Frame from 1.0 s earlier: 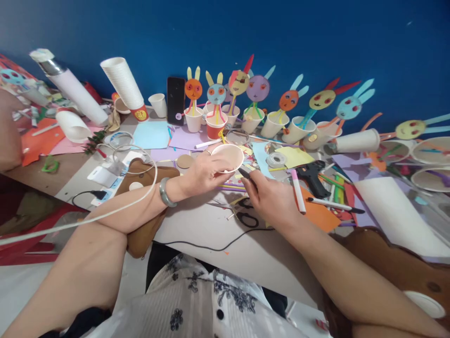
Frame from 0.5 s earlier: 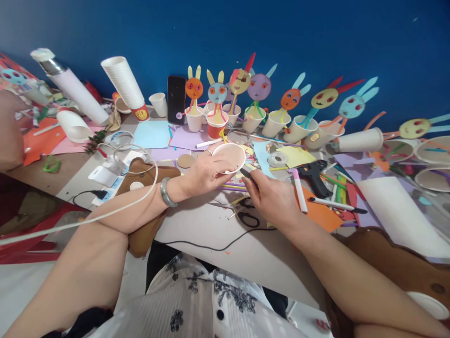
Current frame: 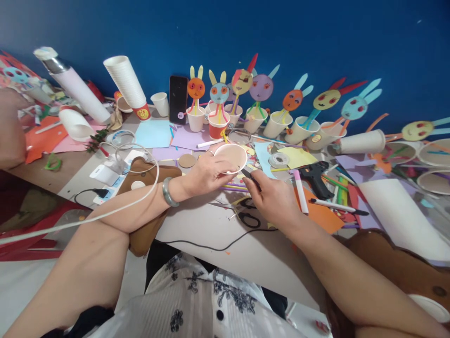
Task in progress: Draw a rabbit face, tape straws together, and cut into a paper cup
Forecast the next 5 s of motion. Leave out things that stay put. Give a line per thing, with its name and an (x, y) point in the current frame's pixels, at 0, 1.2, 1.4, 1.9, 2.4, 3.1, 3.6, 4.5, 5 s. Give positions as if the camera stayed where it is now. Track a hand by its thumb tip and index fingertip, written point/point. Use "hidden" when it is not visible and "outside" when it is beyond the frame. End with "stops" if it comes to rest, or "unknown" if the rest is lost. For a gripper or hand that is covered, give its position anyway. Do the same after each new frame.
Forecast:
red paper cup with yellow emblem: (231, 161) (233, 161) (233, 170) (234, 175) (233, 175) (230, 177) (233, 179) stops
dark utility knife: (250, 177) (252, 174) (255, 173) (255, 178) (254, 179) (253, 185) (253, 191) (253, 191) (256, 188)
left hand: (238, 173)/(232, 177) (236, 157)/(232, 162) (237, 158)/(238, 157) (242, 165)/(238, 166) (239, 167)/(238, 168) (241, 174)/(235, 176) (240, 182)/(235, 184) (241, 182)/(235, 187) (240, 179)/(235, 182)
right hand: (244, 178)/(252, 188) (243, 177)/(250, 184) (245, 175)/(253, 184) (249, 181)/(252, 179) (248, 182)/(255, 179) (249, 187)/(257, 185) (253, 195)/(262, 197) (254, 195)/(263, 201) (252, 190)/(261, 200)

